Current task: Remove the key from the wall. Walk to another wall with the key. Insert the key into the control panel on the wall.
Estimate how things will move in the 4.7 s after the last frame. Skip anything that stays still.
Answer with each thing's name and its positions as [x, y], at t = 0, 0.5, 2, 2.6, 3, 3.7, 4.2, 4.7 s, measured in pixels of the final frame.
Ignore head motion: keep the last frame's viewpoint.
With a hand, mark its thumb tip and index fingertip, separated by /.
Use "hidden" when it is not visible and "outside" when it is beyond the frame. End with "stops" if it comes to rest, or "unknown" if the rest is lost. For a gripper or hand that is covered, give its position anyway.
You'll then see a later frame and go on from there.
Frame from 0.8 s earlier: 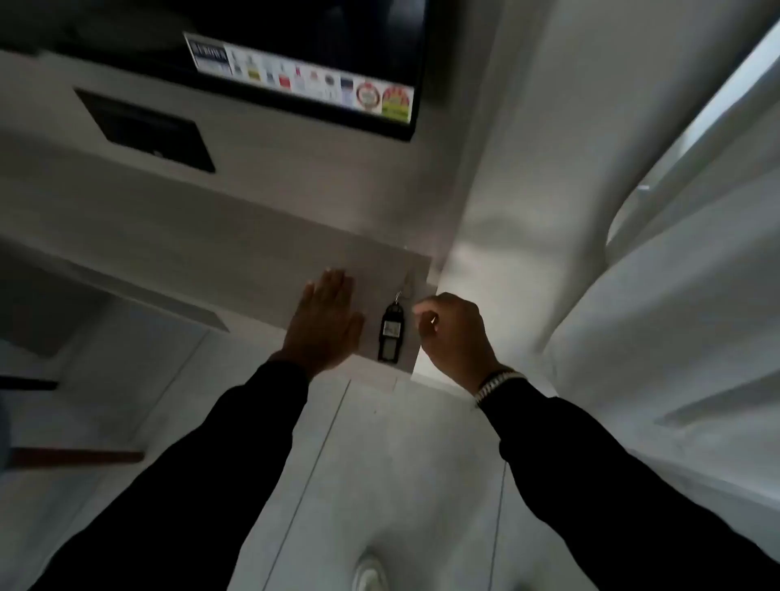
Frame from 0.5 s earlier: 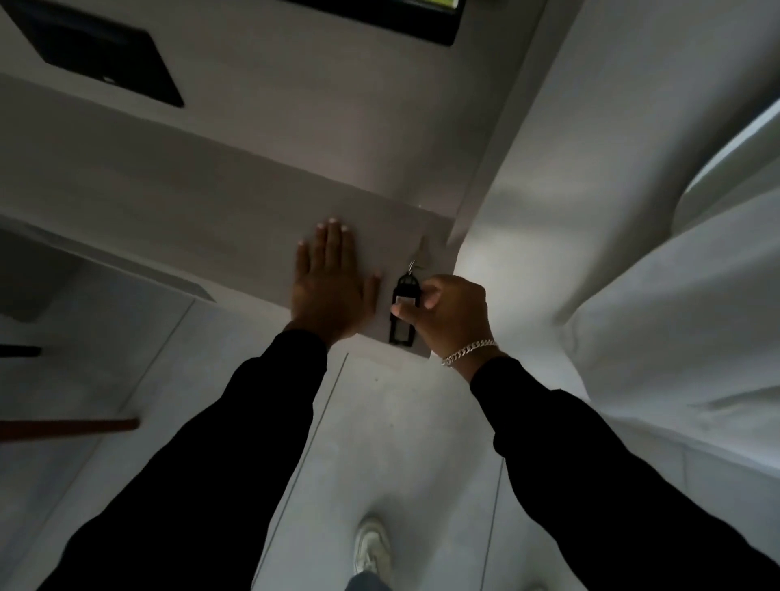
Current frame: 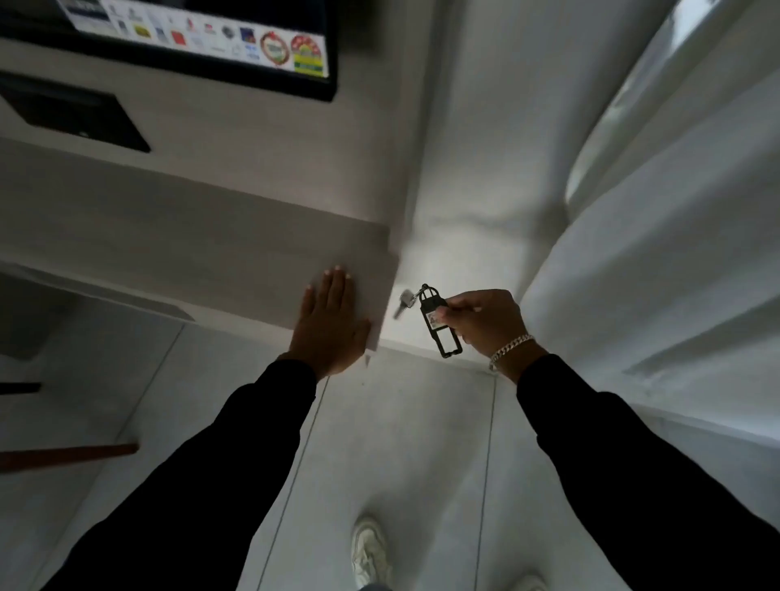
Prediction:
silver key with black tag: [434, 316] outside hidden hidden hidden hidden hidden hidden
left hand: [366, 316]/[344, 275] outside/[771, 240] unknown
right hand: [439, 311]/[443, 310] outside unknown

